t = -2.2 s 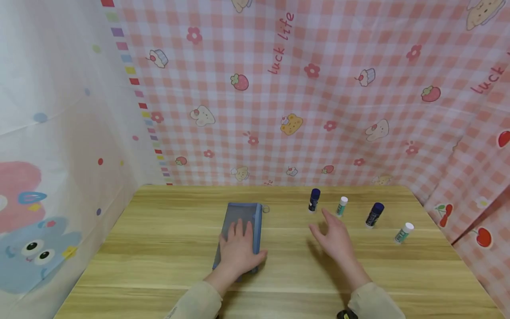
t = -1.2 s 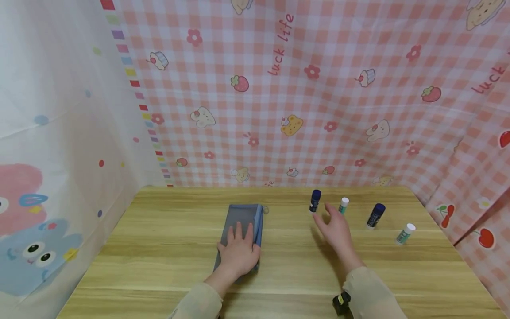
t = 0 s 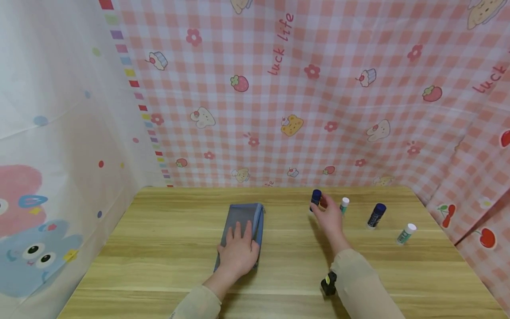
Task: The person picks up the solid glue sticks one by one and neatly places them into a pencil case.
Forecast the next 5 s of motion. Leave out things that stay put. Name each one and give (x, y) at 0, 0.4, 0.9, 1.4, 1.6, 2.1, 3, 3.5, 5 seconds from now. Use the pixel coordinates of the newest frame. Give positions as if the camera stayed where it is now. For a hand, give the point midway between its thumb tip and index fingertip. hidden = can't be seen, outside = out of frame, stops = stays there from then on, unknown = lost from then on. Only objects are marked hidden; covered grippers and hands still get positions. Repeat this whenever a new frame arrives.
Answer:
dark blue glue stick: (315, 200) (314, 203) (310, 209) (300, 214) (294, 216) (282, 222) (265, 228) (264, 229) (234, 220)
right hand: (313, 197) (312, 198) (308, 202) (299, 205) (293, 206) (282, 213) (266, 217) (263, 218) (272, 221)

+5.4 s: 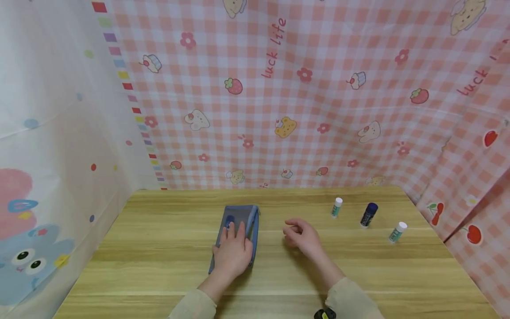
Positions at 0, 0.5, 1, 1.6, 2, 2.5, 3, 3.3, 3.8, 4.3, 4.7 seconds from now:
right hand: (283, 223) (303, 222) (318, 223) (342, 223) (357, 221) (368, 216) (368, 211) (367, 210) (367, 210) (366, 210) (362, 213)

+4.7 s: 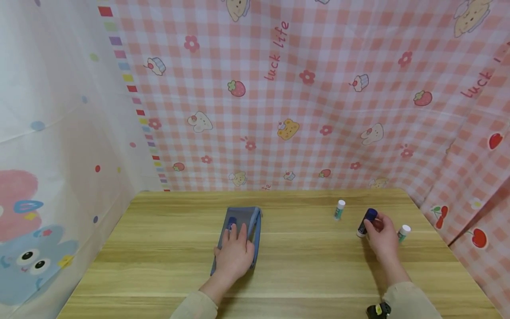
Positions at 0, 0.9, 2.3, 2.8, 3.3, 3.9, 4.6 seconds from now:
dark blue glue stick: (367, 222) (349, 229) (308, 232) (295, 233) (281, 237) (272, 238) (264, 236)
right hand: (365, 215) (347, 220) (307, 222) (294, 224) (280, 226) (271, 227) (263, 225)

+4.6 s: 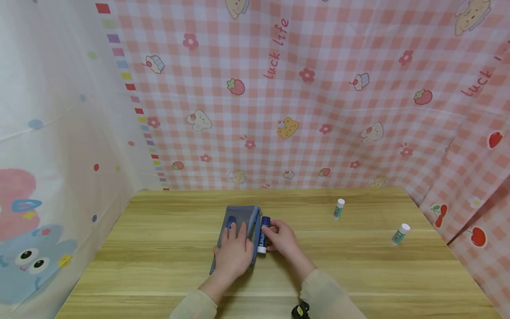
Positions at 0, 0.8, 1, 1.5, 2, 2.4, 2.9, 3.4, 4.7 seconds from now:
dark blue glue stick: (264, 235) (255, 232) (239, 222) stops
right hand: (263, 224) (257, 225) (258, 225) (267, 227) (279, 227) (290, 226) (303, 226) (321, 222) (343, 208)

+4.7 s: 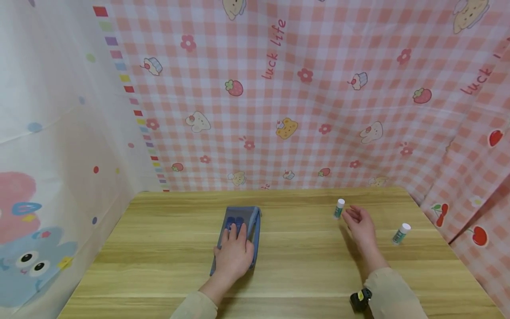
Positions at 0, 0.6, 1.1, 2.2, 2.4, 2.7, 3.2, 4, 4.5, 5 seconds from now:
green and white glue stick: (339, 209) (339, 209) (339, 209) (330, 215) (325, 217) (317, 218) (303, 223) (279, 232) (268, 234) (260, 236)
right hand: (343, 208) (337, 203) (335, 204) (326, 209) (321, 209) (314, 210) (300, 215) (277, 223) (266, 225) (259, 226)

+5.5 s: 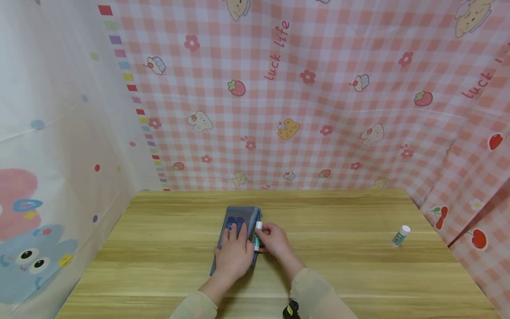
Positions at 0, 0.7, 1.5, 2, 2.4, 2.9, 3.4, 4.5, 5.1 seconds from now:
right hand: (256, 228) (256, 228) (273, 228) (293, 227) (310, 225) (329, 226) (351, 228) (402, 231) (398, 228)

